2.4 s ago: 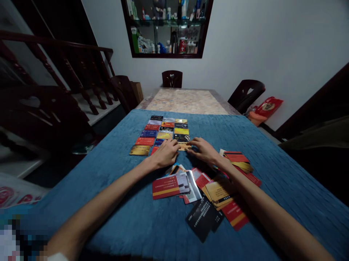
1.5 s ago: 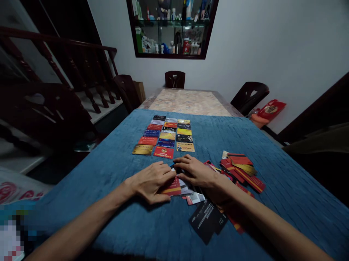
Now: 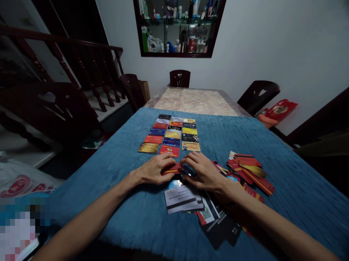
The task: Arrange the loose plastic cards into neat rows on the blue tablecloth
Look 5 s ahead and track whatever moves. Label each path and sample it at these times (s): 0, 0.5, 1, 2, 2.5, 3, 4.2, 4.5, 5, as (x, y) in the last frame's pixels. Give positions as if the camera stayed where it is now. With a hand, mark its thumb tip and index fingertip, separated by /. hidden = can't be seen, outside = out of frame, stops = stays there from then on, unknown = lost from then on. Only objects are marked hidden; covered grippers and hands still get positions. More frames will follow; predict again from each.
dark red card with gold stripe: (172, 169) (175, 164) (178, 161) (179, 163) (178, 161) (179, 155) (161, 123) (161, 125) (161, 126)
left hand: (173, 174)/(175, 170) (170, 167)/(176, 166) (163, 166)/(177, 158) (168, 161)/(174, 158) (166, 159)/(173, 154) (170, 158)/(176, 145) (154, 125)/(159, 122) (155, 127)/(159, 126) (155, 128)/(158, 128)
right hand: (182, 174)/(180, 167) (186, 164)/(183, 166) (189, 163)/(184, 163) (186, 165)/(183, 159) (184, 165)/(183, 155) (188, 161)/(185, 148) (167, 127)/(167, 126) stops

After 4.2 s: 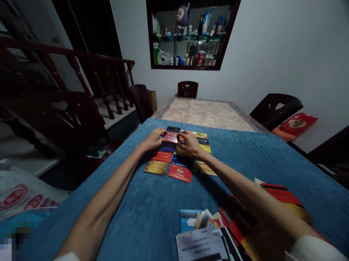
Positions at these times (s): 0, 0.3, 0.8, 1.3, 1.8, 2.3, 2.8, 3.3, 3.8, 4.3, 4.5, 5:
red card with black magnetic stripe: (282, 195) (282, 195) (282, 195) (282, 195) (282, 195) (282, 195) (282, 195) (282, 195) (282, 195) (277, 192) (275, 192) (270, 191)
left hand: (163, 139)/(168, 135) (164, 140)/(168, 139) (163, 142)/(166, 141) (163, 141)/(166, 142) (164, 140)/(167, 142) (165, 139)/(167, 140) (174, 137)/(175, 138) (205, 156)/(207, 158) (246, 187)/(244, 187) (263, 197)/(266, 197) (262, 198)/(265, 197) (264, 196)/(260, 191)
right hand: (178, 142)/(177, 140) (176, 142)/(175, 140) (176, 143)/(175, 142) (176, 144)/(174, 143) (176, 143)/(174, 142) (178, 144)/(175, 141) (194, 149)/(189, 147) (229, 165)/(223, 166) (273, 188)/(263, 182) (295, 203)/(267, 182) (284, 197)/(265, 183) (273, 195)/(257, 184)

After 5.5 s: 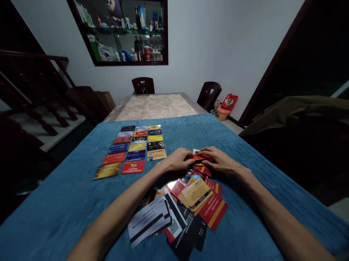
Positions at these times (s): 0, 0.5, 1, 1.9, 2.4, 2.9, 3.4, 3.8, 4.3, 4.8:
red card with black magnetic stripe: (198, 159) (198, 152) (197, 151) (193, 152) (190, 149) (195, 147) (195, 148) (194, 147) (183, 153) (158, 155)
left hand: (194, 161)/(195, 161) (187, 152)/(191, 156) (185, 152)/(188, 156) (187, 150)/(192, 151) (179, 148)/(184, 148) (181, 150)/(191, 139) (183, 150)/(190, 140) (181, 150)/(188, 139) (174, 156)/(180, 145) (150, 161)/(156, 147)
right hand: (201, 161)/(194, 156) (206, 153)/(201, 153) (205, 152)/(201, 153) (197, 153)/(195, 151) (198, 151)/(194, 151) (202, 149)/(197, 147) (202, 149)/(198, 146) (199, 151)/(197, 142) (190, 158)/(187, 146) (166, 160)/(165, 149)

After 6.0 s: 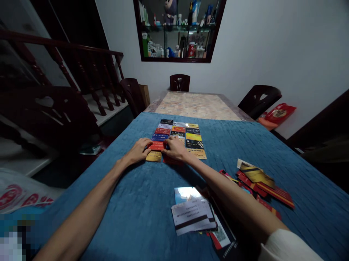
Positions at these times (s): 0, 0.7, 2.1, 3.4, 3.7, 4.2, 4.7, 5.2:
left hand: (151, 149)/(154, 145) (150, 147)/(154, 145) (151, 143)/(153, 144) (220, 163)/(222, 166) (232, 167)/(234, 167) (246, 177)/(247, 173) (247, 180)/(242, 176) (242, 170)/(240, 174)
right hand: (162, 150)/(165, 146) (164, 150)/(164, 149) (168, 149)/(166, 146) (239, 161)/(233, 162) (254, 165)/(243, 162) (263, 176)/(247, 168) (251, 175)/(243, 171) (252, 175)/(242, 169)

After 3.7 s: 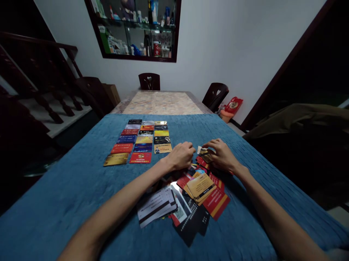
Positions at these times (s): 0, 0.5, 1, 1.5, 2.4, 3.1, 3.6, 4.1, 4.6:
shiny gold card: (207, 157) (208, 157) (204, 158) (204, 155) (202, 150) (202, 151) (198, 151) (192, 151) (191, 152)
left hand: (191, 156)/(193, 156) (202, 161)/(203, 158) (203, 164)/(200, 162) (198, 156)/(198, 160) (187, 151)/(191, 156) (193, 152)/(200, 151) (191, 151)/(197, 152) (182, 151)/(187, 151) (180, 152)/(185, 152)
right hand: (208, 150)/(201, 150) (216, 158)/(206, 154) (207, 159)/(202, 157) (207, 159)/(201, 155) (208, 154)/(205, 155) (208, 149)/(206, 150) (201, 153)/(199, 152) (200, 153)/(196, 152) (199, 152)/(194, 148)

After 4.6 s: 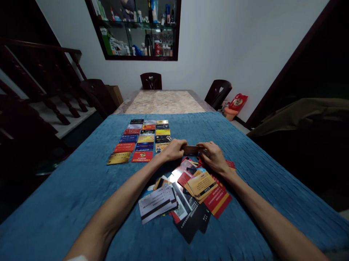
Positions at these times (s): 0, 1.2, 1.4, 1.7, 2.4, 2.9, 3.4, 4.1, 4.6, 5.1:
shiny gold card: (191, 150) (177, 152) (168, 153) (151, 154) (117, 157) (113, 161) (112, 162) (113, 160) stops
left hand: (181, 151)/(186, 151) (169, 154)/(175, 145) (161, 157)/(167, 147) (146, 160)/(152, 146) (114, 164)/(120, 151) (110, 166)/(119, 154) (110, 166)/(119, 159) (108, 166)/(114, 162) (115, 160)/(118, 160) (142, 172)/(144, 175)
right hand: (200, 151)/(195, 147) (186, 155)/(181, 145) (179, 155)/(173, 146) (162, 158)/(160, 147) (128, 163)/(131, 152) (123, 165)/(129, 157) (124, 165)/(128, 159) (125, 165)/(127, 160) (139, 158)/(140, 155) (158, 174)/(157, 173)

